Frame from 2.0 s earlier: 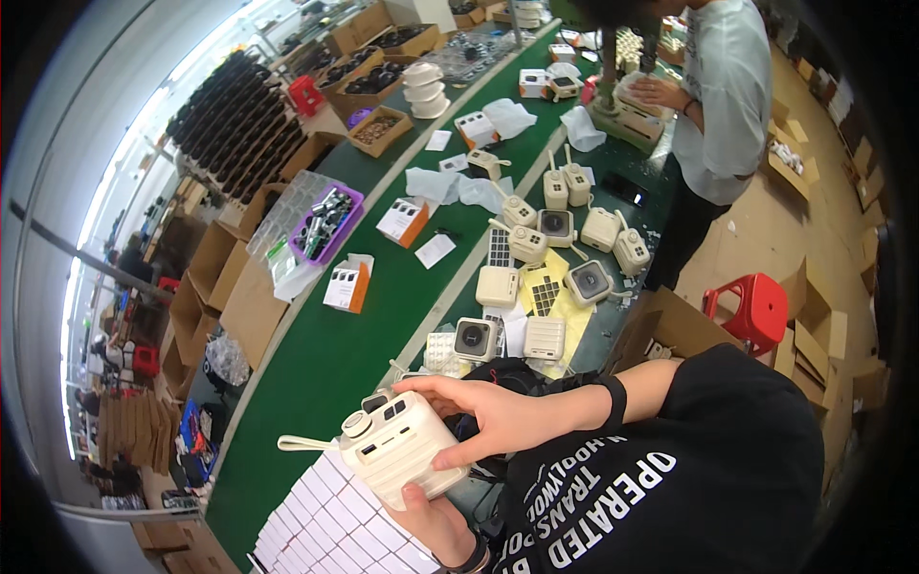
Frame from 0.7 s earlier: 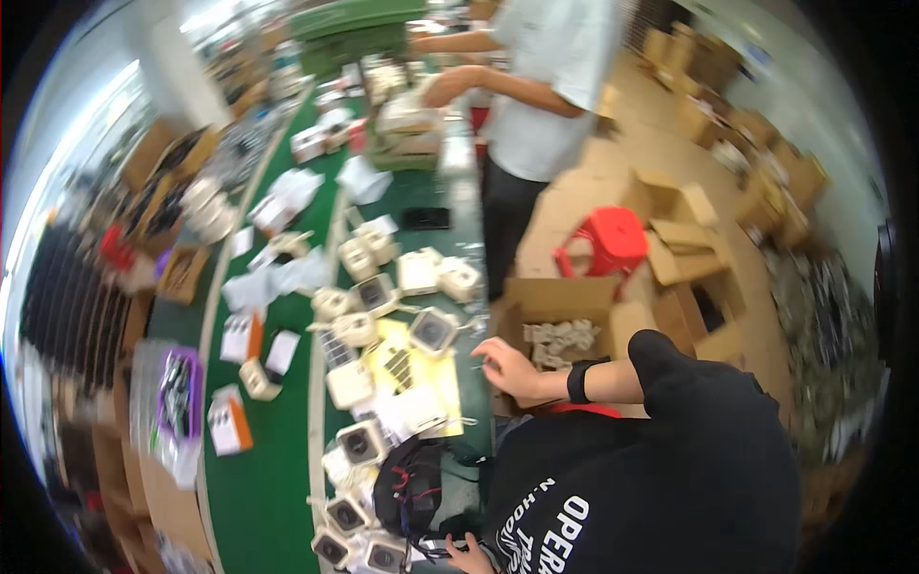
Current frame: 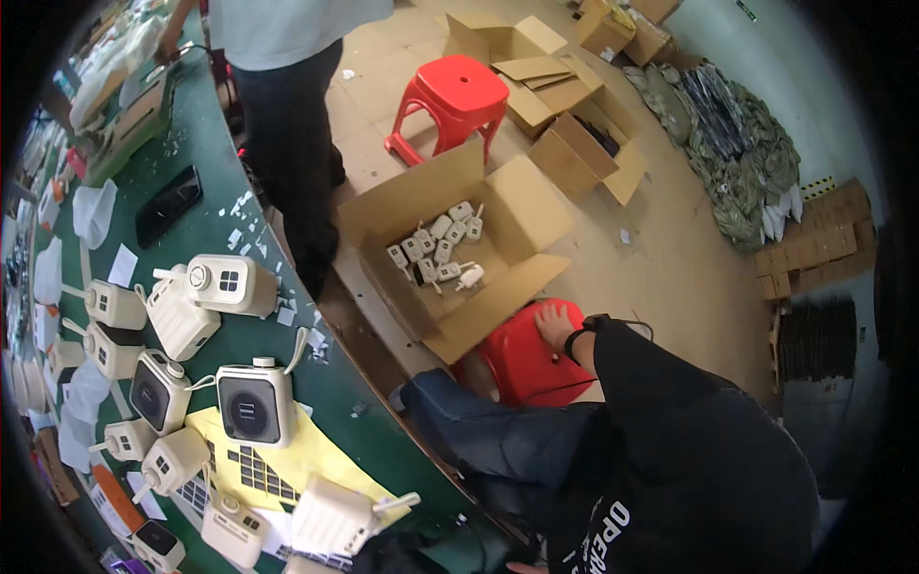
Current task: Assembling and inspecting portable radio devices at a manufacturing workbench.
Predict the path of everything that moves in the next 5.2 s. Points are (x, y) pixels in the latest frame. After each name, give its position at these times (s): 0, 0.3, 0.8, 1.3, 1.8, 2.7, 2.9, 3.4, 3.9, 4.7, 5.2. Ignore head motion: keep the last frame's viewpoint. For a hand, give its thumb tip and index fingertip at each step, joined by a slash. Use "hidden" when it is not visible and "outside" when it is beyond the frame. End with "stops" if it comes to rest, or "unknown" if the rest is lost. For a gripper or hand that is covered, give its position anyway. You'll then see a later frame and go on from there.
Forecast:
cream portable radio: outside outside outside outside outside (670, 565) (675, 560) (665, 559) (639, 569) (585, 566) (601, 553)
red plastic stool: (534, 356) (504, 346) (503, 399) (502, 450) hidden hidden hidden hidden hidden hidden hidden
left hand: (512, 547)/(479, 570) (451, 554)/outside outside outside outside (687, 551)/outside (685, 535)/(641, 572) (686, 537)/outside (651, 549)/(616, 572) outside/(571, 561) (620, 552)/(583, 540)
right hand: (550, 340)/(536, 314) (507, 293)/(508, 278) (481, 311)/(475, 301) (471, 388)/(467, 378) (595, 521)/(574, 534) (673, 529)/(701, 560) (686, 534)/outside (674, 551)/outside (659, 559)/outside (624, 549)/outside (632, 552)/outside

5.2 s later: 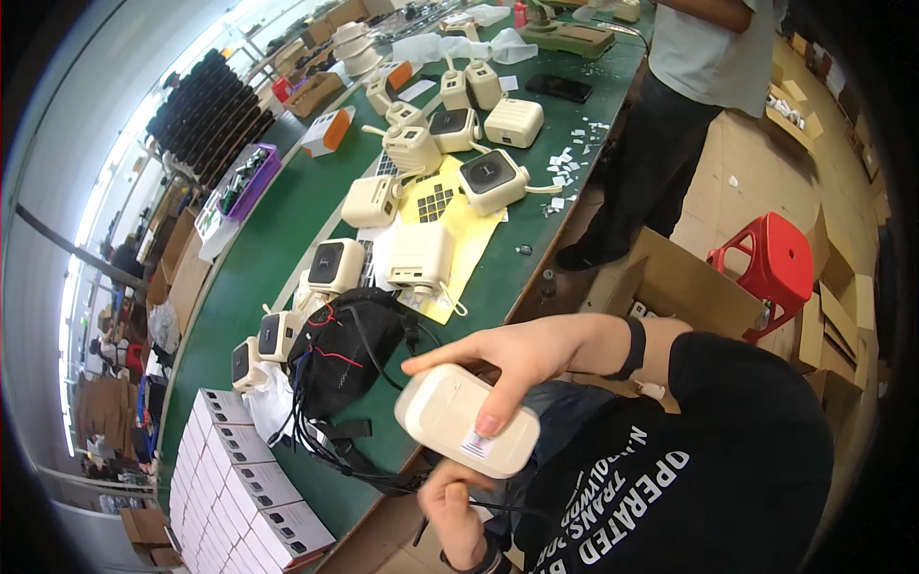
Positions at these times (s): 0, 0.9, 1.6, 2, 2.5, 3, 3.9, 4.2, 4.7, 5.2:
cream portable radio: (468, 420) (446, 471) (428, 417) (412, 372) (405, 366) (380, 368) (391, 403) (383, 298) (235, 300) (359, 112)
left hand: (449, 485)/(460, 450) (467, 530)/(396, 426) (371, 443)/(360, 366) (462, 424)/(327, 347) (462, 398)/(317, 346) (429, 403)/(327, 422) (289, 413)/(358, 354) (302, 428)/(341, 360) (181, 357)/(222, 294) (247, 167)/(333, 176)
right hand: (481, 441)/(406, 373) (506, 508)/(410, 412) (452, 501)/(439, 341) (464, 411)/(377, 293) (436, 381)/(360, 293) (429, 407)/(384, 305) (444, 442)/(365, 335) (411, 370)/(411, 266) (308, 389)/(254, 258) (381, 197)/(364, 61)

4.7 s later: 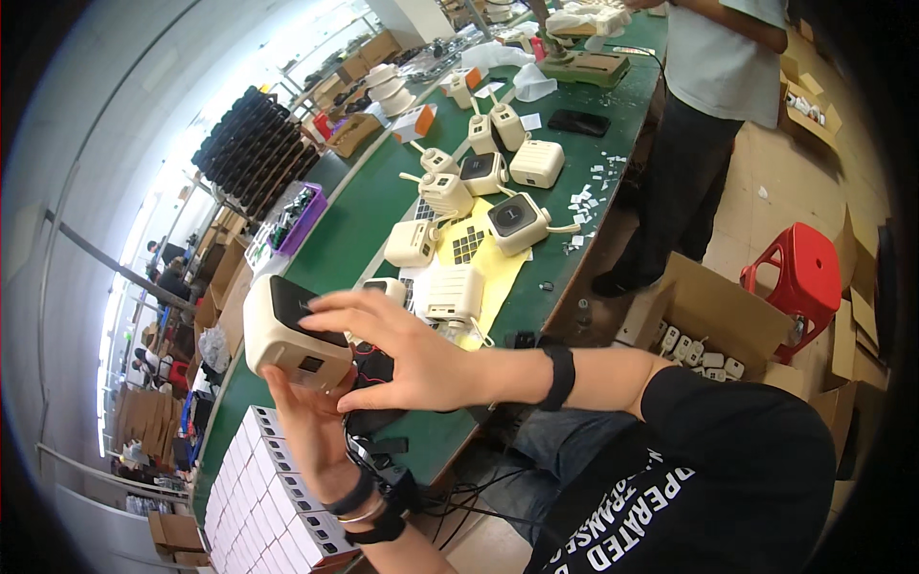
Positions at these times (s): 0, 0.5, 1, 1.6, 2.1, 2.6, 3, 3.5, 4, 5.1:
cream portable radio: (296, 334) (381, 198) (466, 20) (424, 251) (438, 296) (678, 361) (670, 362) (627, 321) (617, 358) (574, 408)
left hand: (254, 373)/(284, 329) (304, 244)/(368, 241) (441, 118)/(384, 70) (433, 296)/(404, 218) (385, 309)/(367, 270) (656, 337)/(664, 321) (655, 342)/(657, 316) (662, 356)/(579, 271) (639, 406)/(560, 311) (592, 436)/(541, 393)
right hand: (350, 399)/(313, 308) (401, 263)/(382, 151) (460, 109)/outside (461, 282)/(441, 190) (458, 290)/(428, 311) (675, 394)/(677, 350) (663, 406)/(672, 339) (626, 380)/(623, 283) (630, 394)/(628, 308) (595, 369)/(555, 393)

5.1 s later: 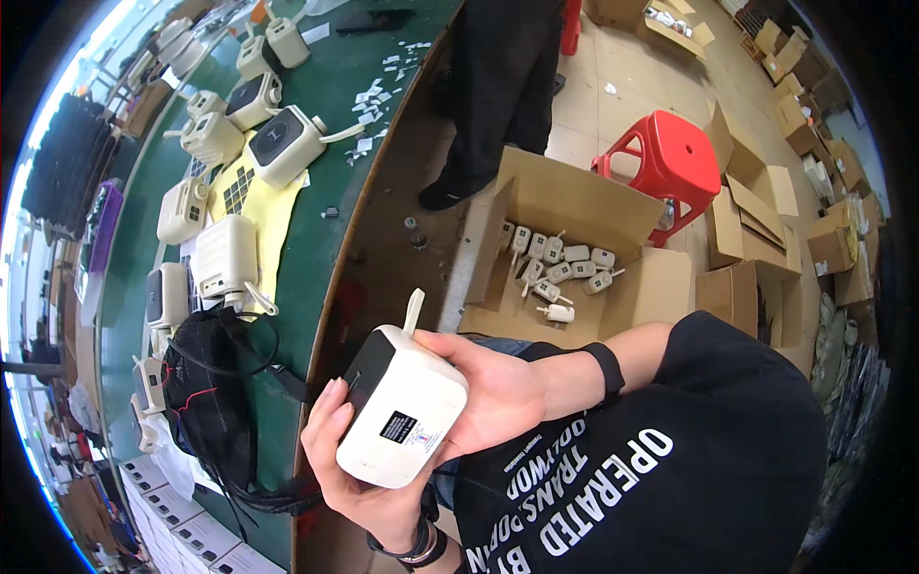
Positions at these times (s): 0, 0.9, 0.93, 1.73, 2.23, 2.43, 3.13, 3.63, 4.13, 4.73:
cream portable radio: (401, 408) (447, 482) (449, 481) (527, 266) hidden hidden hidden hidden hidden hidden
cream portable radio: (151, 383) (151, 383) (151, 383) (151, 383) (151, 383) (151, 383) (144, 396) (133, 444) (223, 505) (240, 471)
left hand: (446, 437)/(336, 403) (453, 516)/(437, 447) (453, 515)/(439, 445) (344, 266)/(271, 244) (304, 421)/(253, 399) (287, 411)/(241, 389) (158, 406)/(130, 408) (157, 467)/(81, 459) (310, 527)/(177, 558) (196, 504)/(168, 453)
right hand: (417, 334)/(364, 390) (505, 524)/(413, 453) (505, 523)/(412, 451) (532, 261)/(546, 268) (517, 302)/(524, 295) (490, 315)/(494, 305) (541, 207)/(537, 200) (180, 447)/(117, 320) (263, 557)/(152, 461) (210, 478)/(188, 397)

